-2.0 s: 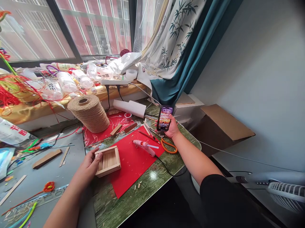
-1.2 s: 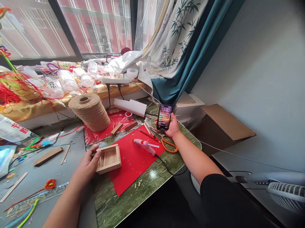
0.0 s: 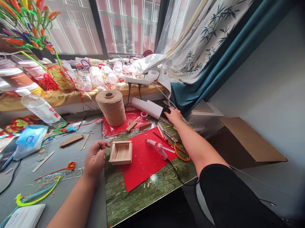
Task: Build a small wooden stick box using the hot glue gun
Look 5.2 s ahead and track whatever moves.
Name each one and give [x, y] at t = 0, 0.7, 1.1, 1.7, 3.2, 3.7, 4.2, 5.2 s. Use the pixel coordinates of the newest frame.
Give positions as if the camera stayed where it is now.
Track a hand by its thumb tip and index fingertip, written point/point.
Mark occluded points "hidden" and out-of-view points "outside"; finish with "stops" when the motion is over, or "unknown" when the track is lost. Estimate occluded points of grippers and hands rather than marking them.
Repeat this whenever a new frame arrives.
small wooden stick box: [121, 153] [121, 153] [123, 154] [125, 153] [127, 160] [128, 160] [128, 157] [129, 155]
pink hot glue gun: [158, 148] [158, 148] [158, 148] [160, 143] [161, 142] [160, 143] [158, 144] [152, 146]
left hand: [104, 150]/[104, 151] [102, 152]/[99, 151] [126, 166]/[125, 146] [126, 166]/[121, 142] [126, 172]/[127, 145] [128, 174]/[126, 144] [121, 171]/[121, 144] [118, 173]/[120, 148]
right hand: [164, 113]/[169, 108] [175, 138]/[174, 129] [159, 166]/[160, 150] [152, 148]/[153, 144] [155, 147]/[156, 146] [153, 147]/[155, 146] unknown

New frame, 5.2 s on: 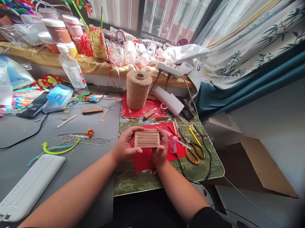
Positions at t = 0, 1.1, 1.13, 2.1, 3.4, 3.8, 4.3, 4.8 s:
small wooden stick box: [147, 139] [145, 136] [145, 136] [139, 129] [139, 131] [135, 125] [138, 130] [138, 129]
left hand: [142, 152]/[143, 130] [141, 145]/[141, 127] [141, 146]/[141, 128] [141, 139]/[141, 126] [141, 140]/[140, 124] [139, 134]/[134, 118] [141, 139]/[140, 123] [141, 138]/[139, 122]
right hand: [162, 147]/[156, 127] [155, 143]/[154, 126] [155, 143]/[154, 127] [151, 133]/[149, 132] [150, 133]/[150, 136] [151, 132]/[150, 132] stops

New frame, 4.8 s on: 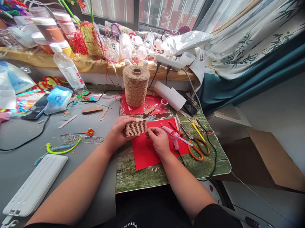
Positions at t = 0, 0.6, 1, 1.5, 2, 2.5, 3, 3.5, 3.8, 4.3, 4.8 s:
small wooden stick box: [136, 127] [136, 128] [135, 128] [132, 132] [137, 133] [137, 135] [140, 138] [139, 132] [140, 135] [140, 139] [140, 141]
left hand: [139, 136]/[136, 120] [139, 138]/[137, 121] [139, 137]/[135, 121] [132, 126]/[130, 118] [139, 135]/[135, 121] [134, 124]/[135, 122] [136, 124]/[137, 124] [140, 132]/[138, 123] [136, 132]/[138, 127] [140, 138]/[140, 130] [139, 139]/[140, 130]
right hand: [147, 130]/[147, 131] [147, 132]/[148, 134] [147, 132]/[149, 133] [148, 131]/[149, 124] [153, 129]/[151, 130] [148, 130]/[148, 122] [150, 128]/[147, 124] [145, 136]/[151, 121] [139, 143]/[145, 127] [138, 146]/[145, 131] [138, 147]/[145, 133]

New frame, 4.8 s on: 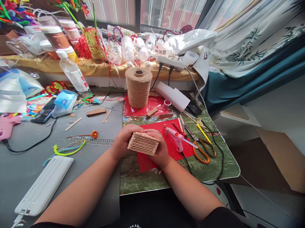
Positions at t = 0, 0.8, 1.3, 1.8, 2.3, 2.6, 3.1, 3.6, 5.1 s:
small wooden stick box: [143, 143] [148, 145] [148, 145] [150, 136] [144, 132] [143, 131] [138, 134] [148, 127] [147, 134]
left hand: [142, 141]/[143, 132] [146, 142]/[147, 134] [146, 143]/[146, 133] [145, 144]/[144, 129] [139, 125]/[140, 126] [137, 123]/[140, 125] [135, 121]/[141, 129] [142, 135]/[140, 120] [145, 147]/[143, 120]
right hand: [142, 149]/[148, 135] [147, 145]/[154, 136] [148, 144]/[154, 136] [152, 140]/[156, 131] [154, 131]/[150, 126] [154, 129]/[149, 125] [142, 145]/[149, 127] [150, 134]/[155, 121] [155, 132]/[157, 126]

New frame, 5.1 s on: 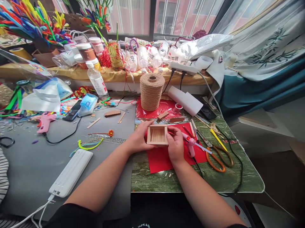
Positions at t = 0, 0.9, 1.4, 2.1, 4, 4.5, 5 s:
small wooden stick box: [158, 136] [154, 143] stops
left hand: [156, 147]/[155, 122] [155, 140]/[156, 128] [151, 133]/[153, 132] [151, 136]/[152, 135] stops
right hand: [167, 133]/[168, 128] [159, 138]/[160, 132] [159, 116]/[153, 105] [139, 90]/[145, 81] [162, 102]/[160, 99] [155, 100]/[161, 98] [153, 101]/[163, 96]

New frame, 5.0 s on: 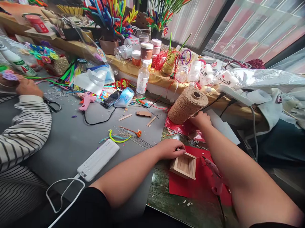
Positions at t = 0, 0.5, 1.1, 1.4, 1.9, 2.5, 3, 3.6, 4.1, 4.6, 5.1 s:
flat wooden stick panel: hidden [212, 127] [177, 137] [175, 135] [174, 130] [168, 129] [171, 132] [175, 133] [176, 136] [178, 132] [176, 130]
left hand: [185, 152]/[184, 152] [185, 145]/[185, 145] [180, 140]/[180, 131] [179, 136]/[176, 129] [177, 131]/[172, 124] [174, 126]/[170, 122] [177, 128]/[173, 124] [178, 130]/[174, 126] [175, 128]/[171, 127] [180, 131]/[176, 130] [176, 129]/[173, 126]
right hand: [187, 115]/[199, 113] [210, 133]/[212, 121] [183, 151]/[182, 127] [178, 147]/[181, 126] [186, 122]/[180, 126] [174, 119]/[175, 126] [179, 119]/[179, 127] [181, 121]/[179, 128] [180, 124]/[179, 129] [183, 121]/[182, 127] [183, 121]/[180, 126]

